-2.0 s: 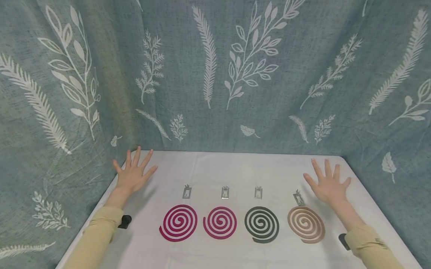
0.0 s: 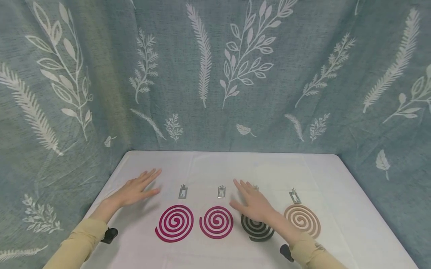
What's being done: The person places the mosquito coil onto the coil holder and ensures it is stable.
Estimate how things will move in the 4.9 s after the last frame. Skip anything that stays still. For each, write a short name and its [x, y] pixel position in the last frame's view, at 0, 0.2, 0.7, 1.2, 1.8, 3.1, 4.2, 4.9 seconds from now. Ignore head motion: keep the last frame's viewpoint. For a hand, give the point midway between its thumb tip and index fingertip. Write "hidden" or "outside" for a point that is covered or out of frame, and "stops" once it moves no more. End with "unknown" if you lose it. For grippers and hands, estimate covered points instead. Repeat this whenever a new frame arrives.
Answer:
left hand: [154, 179] [155, 179] [160, 192] [162, 203] [162, 208] [165, 212] [164, 209] [164, 213]
right hand: [225, 189] [222, 192] [209, 201] [198, 206] [185, 213] [184, 216] stops

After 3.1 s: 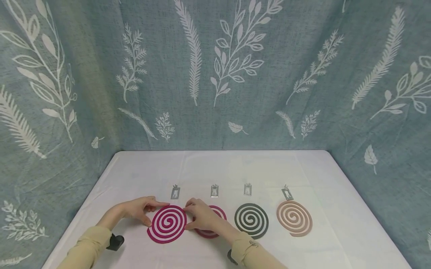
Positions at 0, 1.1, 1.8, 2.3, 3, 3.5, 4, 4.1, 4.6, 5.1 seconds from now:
magenta spiral mosquito coil: [168, 223] [165, 227] [166, 226] [168, 224] [168, 220] [170, 217] [169, 207] [170, 205] [170, 192] [171, 180]
left hand: [157, 212] [156, 209] [155, 213] [155, 212] [155, 209] [154, 206] [152, 198] [151, 196] [149, 184] [149, 176]
right hand: [176, 216] [172, 216] [173, 218] [173, 217] [174, 213] [175, 209] [177, 200] [178, 198] [181, 188] [183, 180]

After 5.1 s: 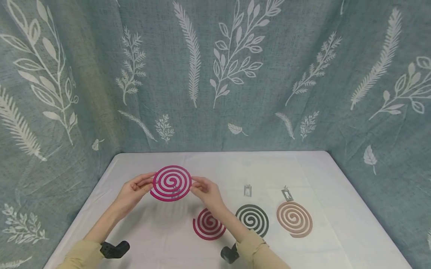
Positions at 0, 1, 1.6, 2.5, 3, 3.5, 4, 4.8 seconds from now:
magenta spiral mosquito coil: [171, 182] [177, 181] [177, 184] [175, 186] [175, 187] stops
left hand: [149, 179] [157, 179] [156, 182] [155, 184] [154, 186] stops

